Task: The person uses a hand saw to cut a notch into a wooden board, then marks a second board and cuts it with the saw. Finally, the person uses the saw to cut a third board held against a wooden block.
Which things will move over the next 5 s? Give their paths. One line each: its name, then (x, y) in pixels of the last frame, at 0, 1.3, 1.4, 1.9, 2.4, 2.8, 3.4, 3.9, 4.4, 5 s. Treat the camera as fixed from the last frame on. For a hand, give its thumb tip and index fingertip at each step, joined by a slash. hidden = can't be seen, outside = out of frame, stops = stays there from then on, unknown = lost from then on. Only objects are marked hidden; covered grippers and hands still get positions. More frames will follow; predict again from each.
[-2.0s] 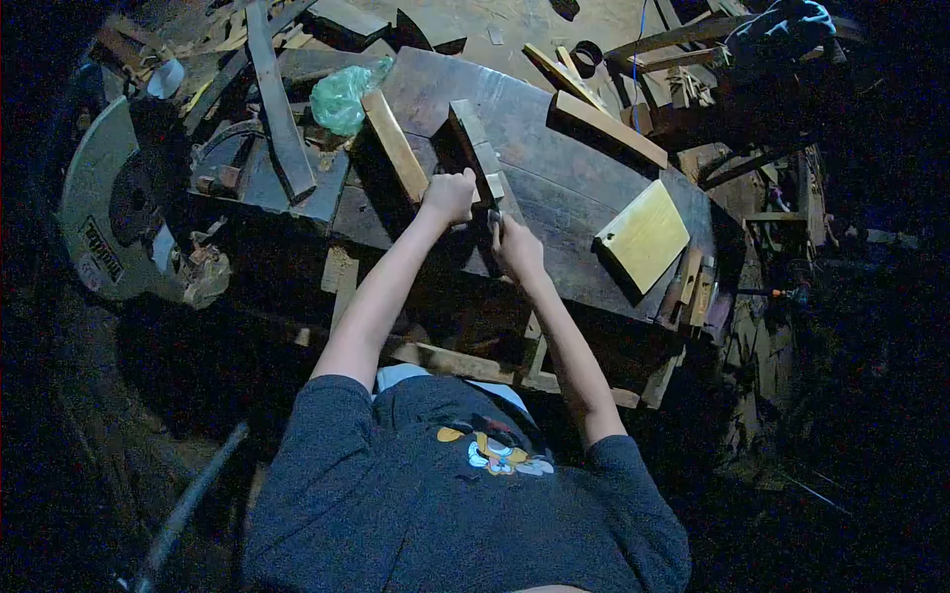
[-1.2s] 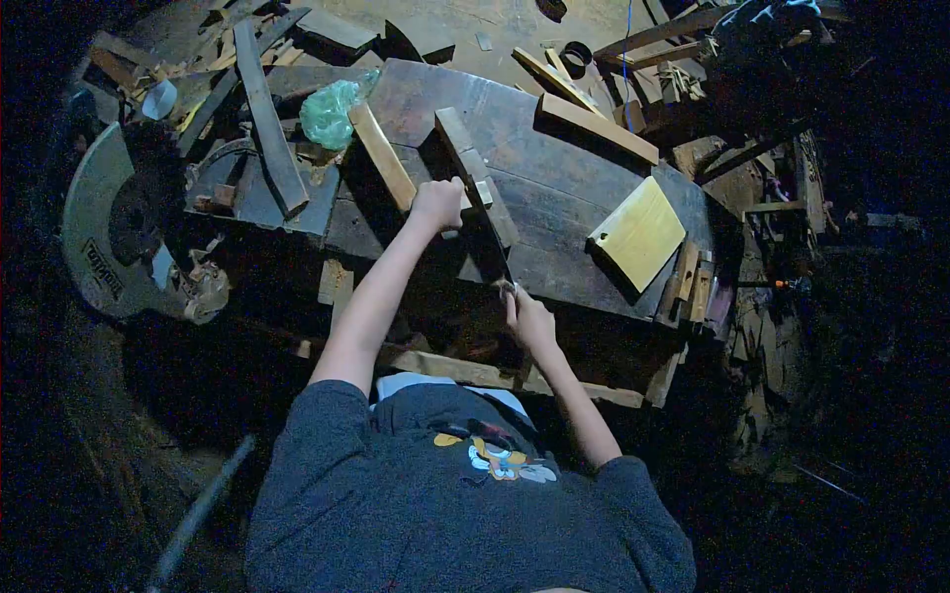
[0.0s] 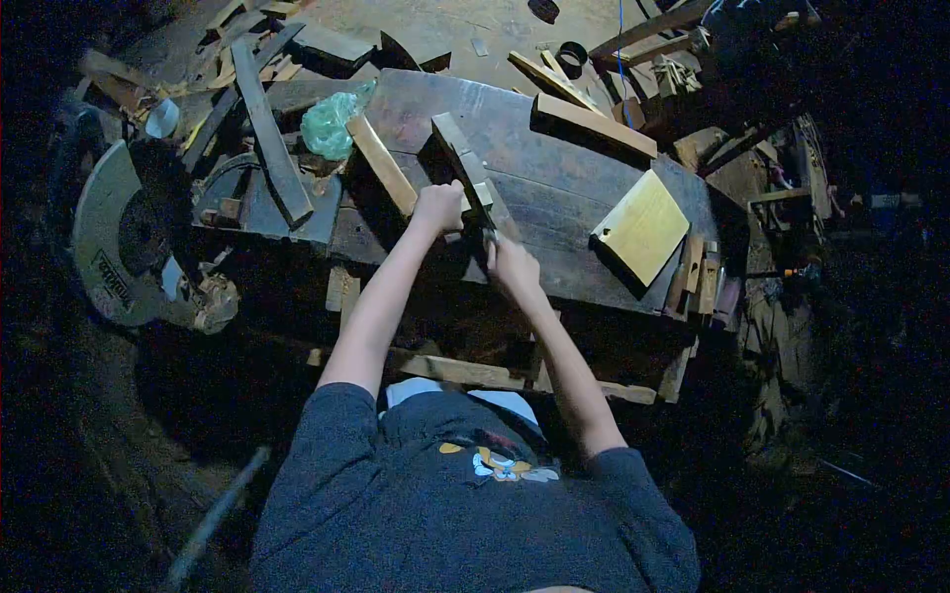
hand saw with narrow metal blade: (478, 205) (487, 232) (490, 240) (497, 241) (524, 171) (480, 190) (456, 202) (612, 142) (593, 117) (602, 117)
short flat wooden board: (466, 199) (459, 201) (459, 205) (457, 188) (456, 181) (453, 172) (419, 181) (418, 196) stops
long gray wooden block: (475, 173) (475, 173) (475, 173) (475, 173) (475, 173) (474, 166) (436, 172) (432, 151) stops
left hand: (455, 220)/(451, 197) (451, 217)/(446, 201) (454, 218)/(448, 200) (460, 206)/(446, 189) (460, 199)/(445, 177) (458, 194)/(454, 161) (428, 201)/(415, 172) (559, 137)/(550, 102) (572, 125)/(568, 99) (572, 125)/(568, 99)
right hand: (492, 244)/(494, 240) (497, 281)/(506, 273) (500, 288)/(508, 284) (505, 295)/(514, 289) (531, 222)/(527, 215) (488, 238)/(485, 228) (467, 236)/(464, 225) (606, 192)/(616, 173) (591, 159)/(595, 145) (610, 152)/(607, 142)

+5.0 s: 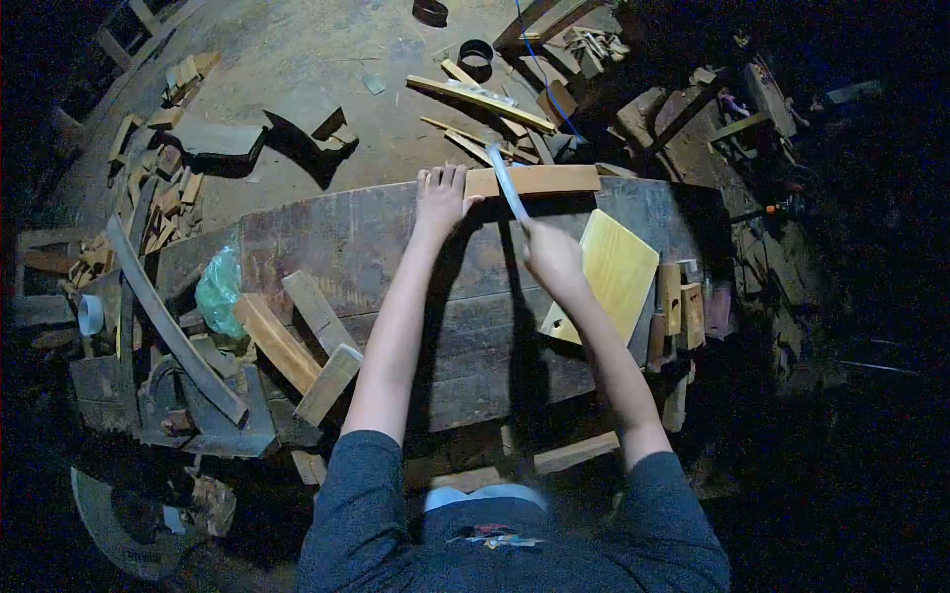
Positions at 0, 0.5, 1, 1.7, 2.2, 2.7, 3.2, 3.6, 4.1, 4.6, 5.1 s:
hand saw with narrow metal blade: (509, 190) (504, 156) (512, 175) (497, 152) (525, 208) (502, 156) (547, 227) (545, 212) (494, 160) (528, 220) (508, 174)
right hand: (533, 241)/(527, 224) (515, 204)/(514, 207) (535, 221)/(531, 210) (508, 176)/(509, 174) (556, 276)/(548, 245) (505, 180)/(506, 176) (579, 284)/(583, 273) (576, 271)/(579, 241) (508, 181)/(505, 172) (565, 281)/(551, 253) (524, 219)/(522, 209)

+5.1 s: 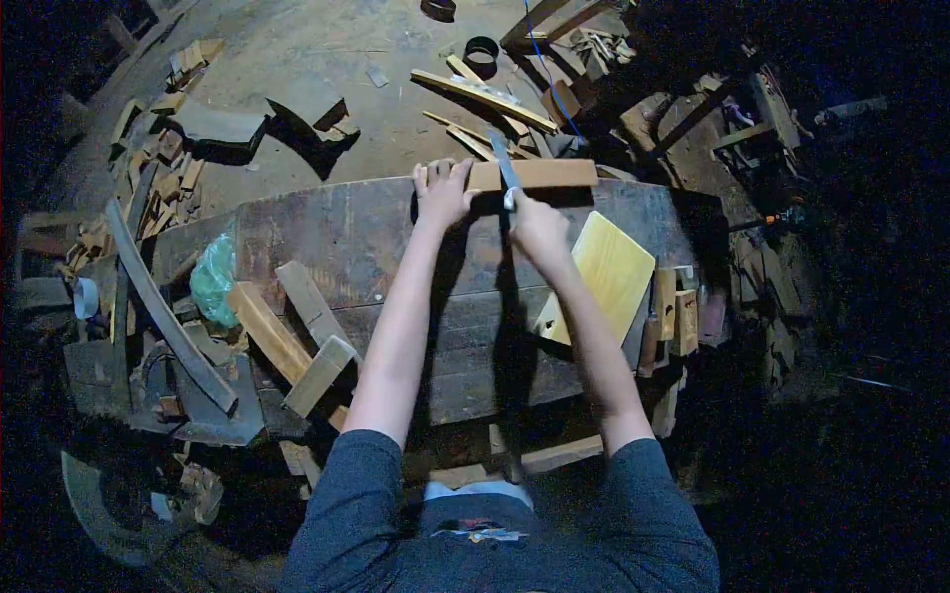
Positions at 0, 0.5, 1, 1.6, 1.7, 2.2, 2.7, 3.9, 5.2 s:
hand saw with narrow metal blade: (506, 172) (496, 156) (511, 185) (502, 173) (514, 200) (497, 162) (497, 161) (515, 206) (509, 154)
right hand: (520, 218)/(519, 207) (507, 189)/(503, 172) (535, 242)/(529, 222) (524, 225)/(519, 204) (541, 263)/(530, 234) (512, 204)/(510, 191) (514, 202)/(505, 185) (537, 267)/(536, 245) (517, 186)/(522, 180)

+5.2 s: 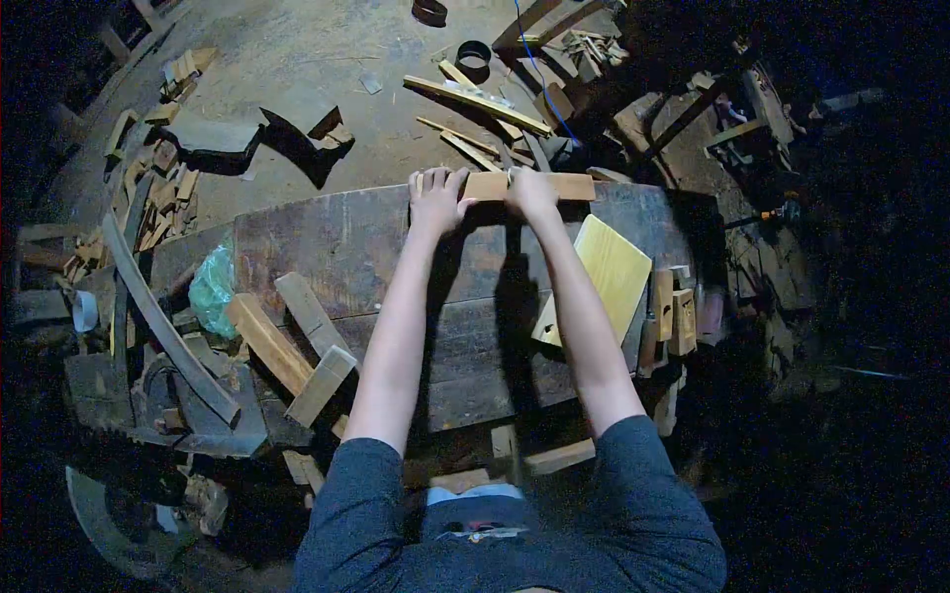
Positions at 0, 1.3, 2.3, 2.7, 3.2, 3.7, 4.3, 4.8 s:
hand saw with narrow metal blade: (505, 160) (521, 219) (530, 207) (508, 177) (511, 185) (533, 221) (542, 160) (561, 199)
right hand: (513, 192)/(517, 185) (559, 292)/(544, 267) (569, 270)/(561, 246) (537, 220)/(534, 210) (529, 238)/(532, 234) (565, 277)/(559, 278) (563, 203)/(555, 193) (591, 255)/(586, 236)

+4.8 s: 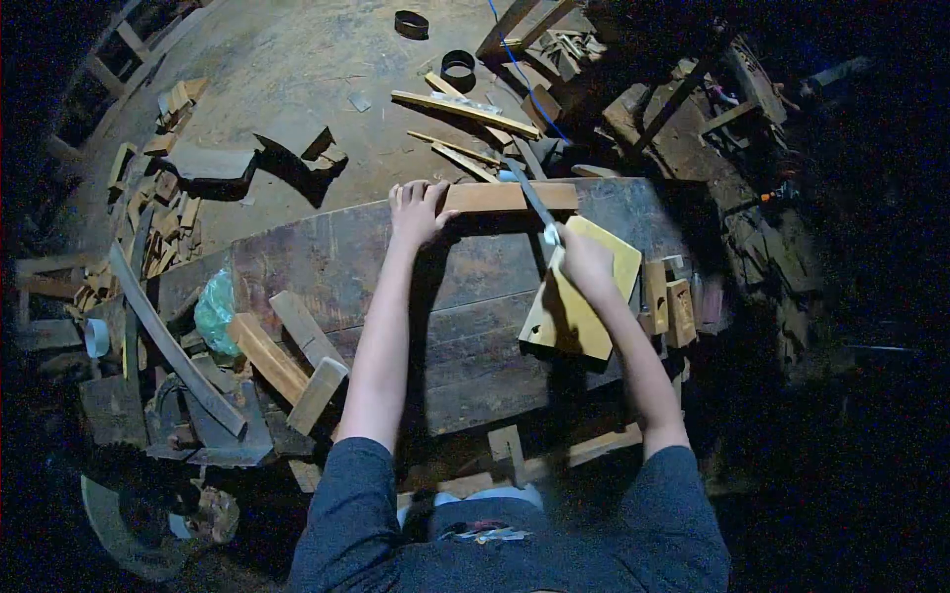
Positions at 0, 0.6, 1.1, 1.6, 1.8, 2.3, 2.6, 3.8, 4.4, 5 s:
hand saw with narrow metal blade: (534, 200) (523, 176) (527, 181) (527, 181) (506, 158) (536, 203) (527, 189) (508, 168) (553, 245) (456, 176)
right hand: (569, 253)/(562, 234) (546, 217)/(542, 205) (550, 223)/(545, 208) (548, 226)/(545, 222) (523, 185)/(526, 185) (564, 255)/(560, 232) (557, 237)/(545, 219) (526, 192)/(526, 184) (575, 301)/(575, 264) (465, 230)/(464, 213)

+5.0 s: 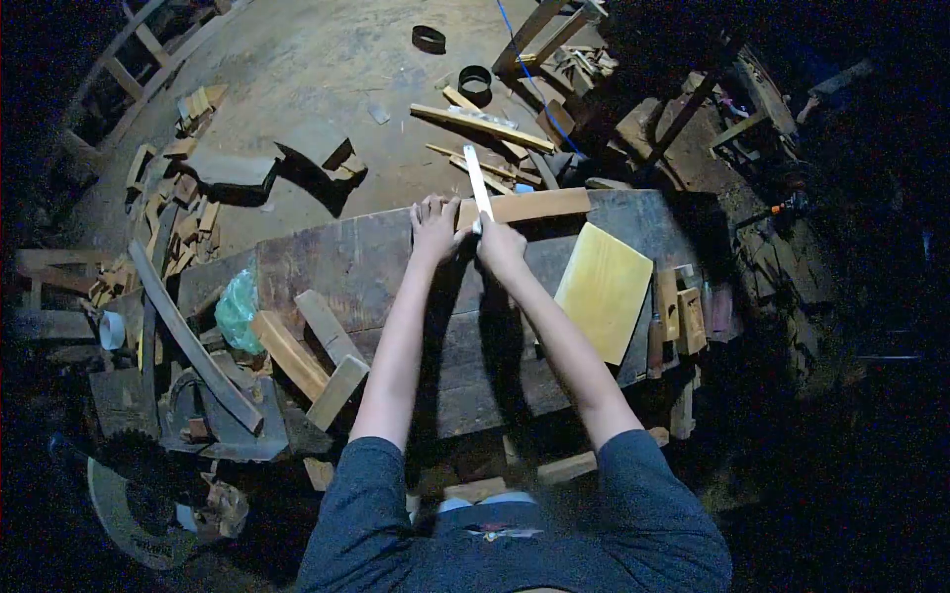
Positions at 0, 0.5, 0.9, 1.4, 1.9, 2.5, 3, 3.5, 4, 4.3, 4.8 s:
hand saw with narrow metal blade: (478, 185) (476, 196) (490, 249) (472, 188) (481, 206) (470, 181) (495, 245) (549, 233) (502, 185) (498, 183) (502, 199)
right hand: (485, 237)/(485, 221) (493, 238)/(490, 225) (524, 301)/(508, 273) (483, 231)/(481, 216) (504, 253)/(500, 242) (471, 209)/(474, 196) (515, 304)/(513, 274) (572, 292)/(574, 275) (517, 224)/(517, 218) (512, 219)/(512, 213) (519, 251)/(517, 243)

